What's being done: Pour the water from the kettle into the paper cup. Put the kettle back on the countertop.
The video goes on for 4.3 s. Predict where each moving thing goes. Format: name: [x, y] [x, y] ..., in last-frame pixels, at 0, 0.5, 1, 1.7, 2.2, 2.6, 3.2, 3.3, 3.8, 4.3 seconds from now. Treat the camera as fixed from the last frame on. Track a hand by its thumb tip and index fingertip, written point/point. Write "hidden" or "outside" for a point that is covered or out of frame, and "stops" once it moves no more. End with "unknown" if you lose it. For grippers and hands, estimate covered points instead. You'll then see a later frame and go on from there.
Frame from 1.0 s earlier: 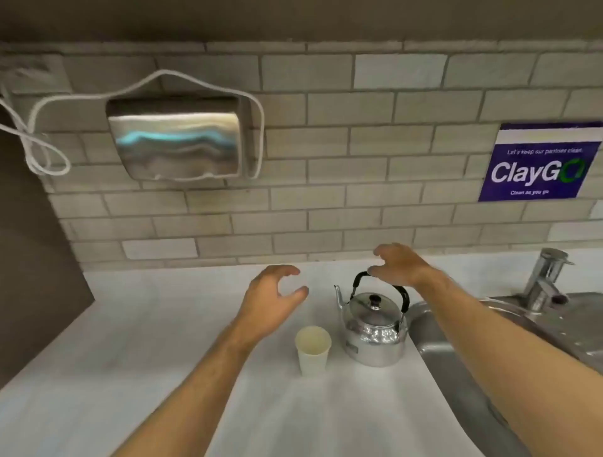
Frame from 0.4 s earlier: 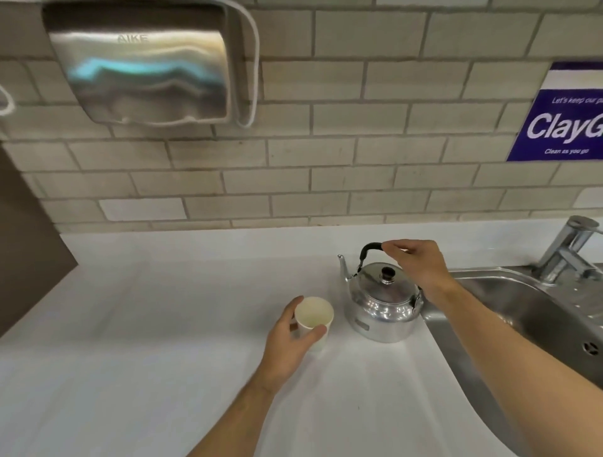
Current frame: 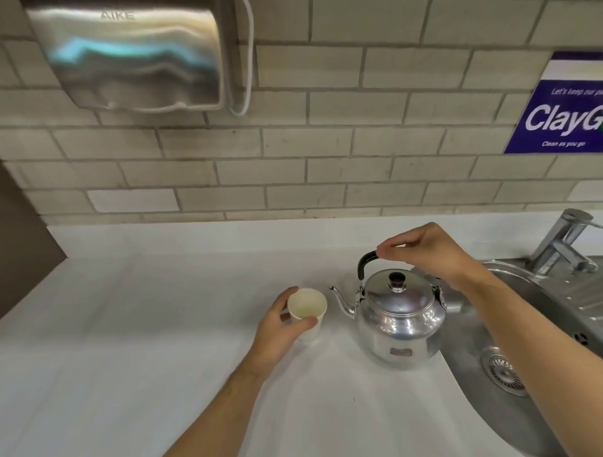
silver kettle with black handle: [399, 316] [401, 315] [405, 314] [411, 309] [412, 305] [412, 304] [395, 315] [393, 315] [369, 291] [365, 287]
left hand: [315, 322]/[300, 290] [316, 320]/[299, 289] [316, 320]/[300, 288] [317, 320]/[301, 288] [317, 320]/[301, 288] [318, 319]/[301, 289] [317, 319]/[301, 287] [317, 319]/[301, 287] [317, 320]/[300, 287] [305, 297]/[295, 280]
right hand: [378, 252]/[377, 248] [363, 257]/[360, 253] [360, 258]/[356, 253] [358, 255]/[356, 250] [357, 252]/[357, 251] [354, 252]/[354, 250] [364, 255]/[362, 252] [367, 251]/[367, 248] [365, 237]/[366, 233] [367, 232]/[366, 226]

